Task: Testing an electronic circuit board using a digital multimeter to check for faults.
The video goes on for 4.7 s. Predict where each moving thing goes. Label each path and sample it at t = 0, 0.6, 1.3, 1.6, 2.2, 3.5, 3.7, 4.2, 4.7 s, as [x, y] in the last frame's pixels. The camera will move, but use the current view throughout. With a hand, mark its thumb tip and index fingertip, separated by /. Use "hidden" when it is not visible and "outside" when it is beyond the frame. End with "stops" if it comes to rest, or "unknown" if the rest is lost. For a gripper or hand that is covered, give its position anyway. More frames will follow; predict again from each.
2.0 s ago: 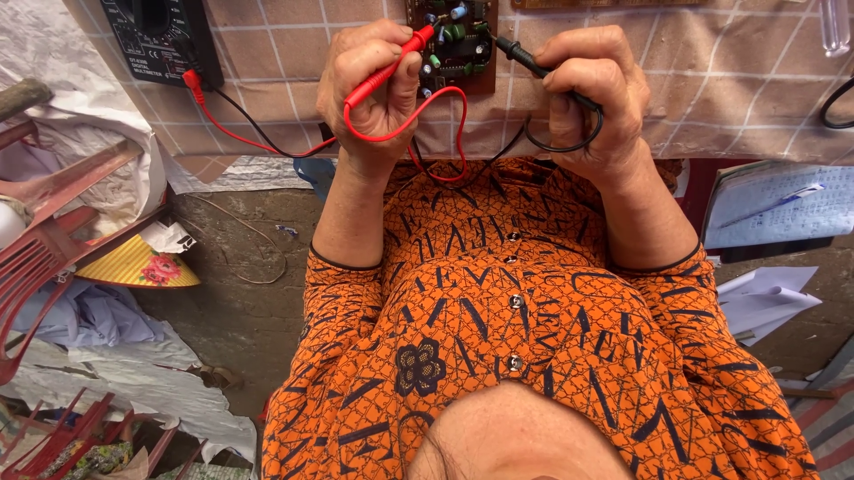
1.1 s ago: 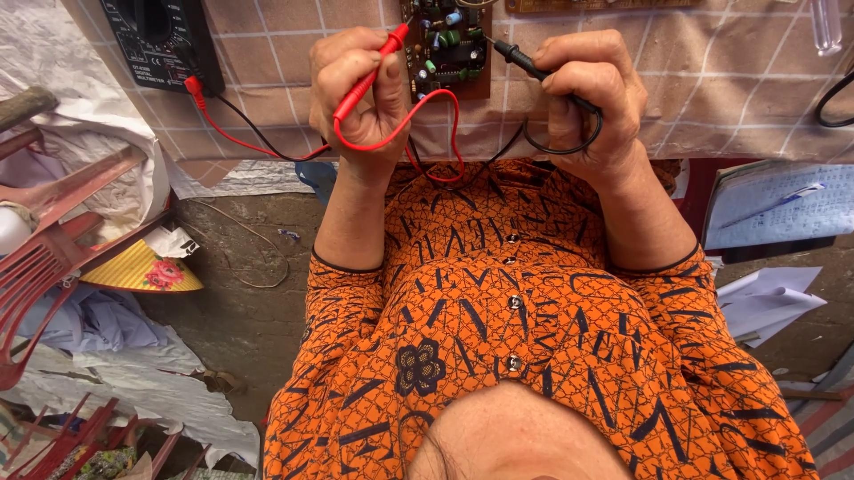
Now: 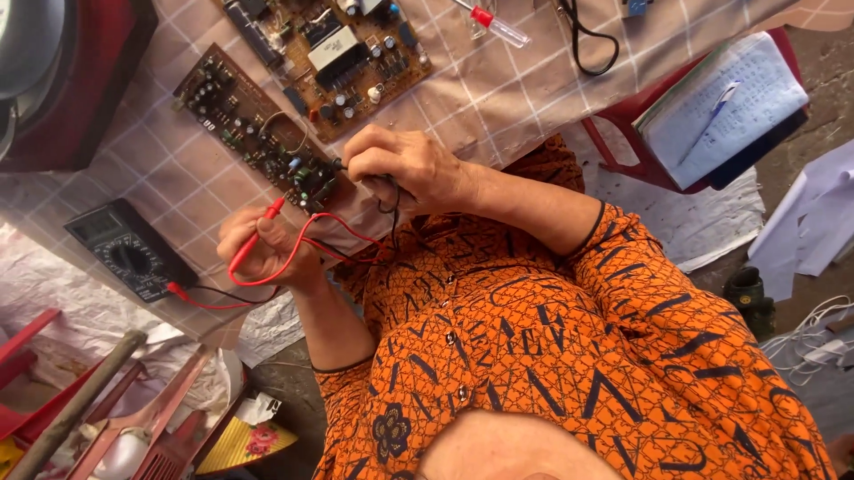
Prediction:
red multimeter probe: [258, 233] [254, 225] [243, 228] [241, 227] [244, 234] stops
black multimeter probe: [363, 173] [338, 175] [323, 171] [327, 169] [331, 178] stops
right hand: [367, 172]/[354, 174] [347, 177]/[345, 177] [340, 179]/[343, 176] [341, 176]/[345, 175] [349, 180]/[350, 178] [345, 183]/[349, 180] stops

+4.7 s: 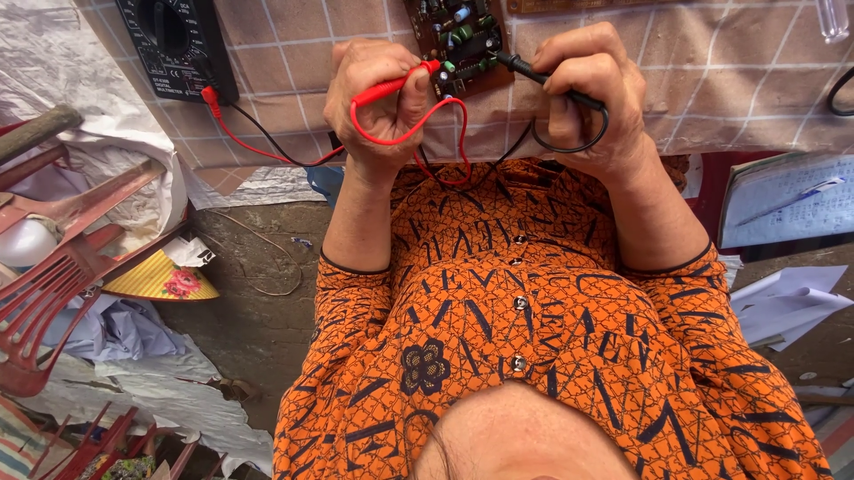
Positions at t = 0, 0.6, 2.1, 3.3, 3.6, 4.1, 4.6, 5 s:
red multimeter probe: [398, 83] [389, 90] [392, 94] [396, 88] [394, 85] [393, 87] [386, 113] [385, 115]
black multimeter probe: [536, 76] [540, 75] [526, 86] [524, 87] [522, 84] [520, 81] [520, 100] [515, 107]
left hand: [417, 70]/[408, 73] [404, 72]/[395, 81] [411, 79]/[402, 85] [416, 75]/[404, 79] [415, 71]/[404, 73] [410, 75]/[399, 76] [401, 103]/[392, 108] [401, 103]/[391, 106]
right hand: [556, 82]/[553, 84] [557, 81]/[552, 81] [540, 98]/[535, 89] [538, 99]/[535, 90] [538, 95]/[535, 87] [533, 88]/[529, 85] [534, 96]/[528, 105] [525, 105]/[521, 113]

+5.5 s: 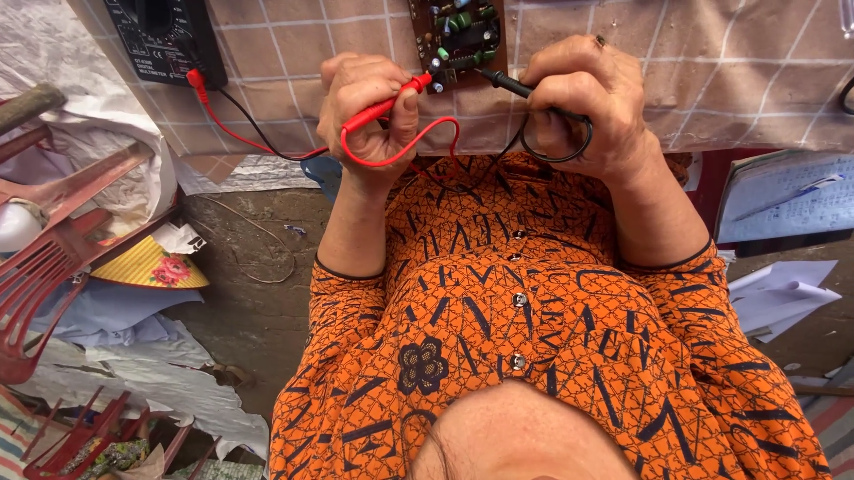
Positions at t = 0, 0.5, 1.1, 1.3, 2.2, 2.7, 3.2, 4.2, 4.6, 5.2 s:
red multimeter probe: [388, 101] [388, 99] [388, 100] [386, 100] [368, 103] [374, 88] [367, 88] [350, 76] [385, 62] [385, 59]
black multimeter probe: [528, 92] [530, 90] [548, 79] [546, 79] [548, 85] [541, 66] [537, 65] [536, 66] [536, 61] [541, 58]
left hand: [405, 90]/[397, 92] [405, 89]/[398, 90] [404, 86]/[396, 90] [403, 84]/[394, 91] [385, 87]/[377, 93] [388, 72]/[379, 78] [385, 75]/[375, 76] [371, 66]/[361, 63] [404, 47]/[396, 47] [403, 47]/[395, 47]
right hand: [538, 97]/[535, 99] [541, 99]/[537, 93] [562, 85]/[559, 79] [556, 83]/[554, 79] [579, 99]/[560, 83] [572, 83]/[556, 66] [569, 83]/[553, 71] [569, 85]/[555, 69] [557, 78]/[545, 63] [567, 88]/[554, 69]

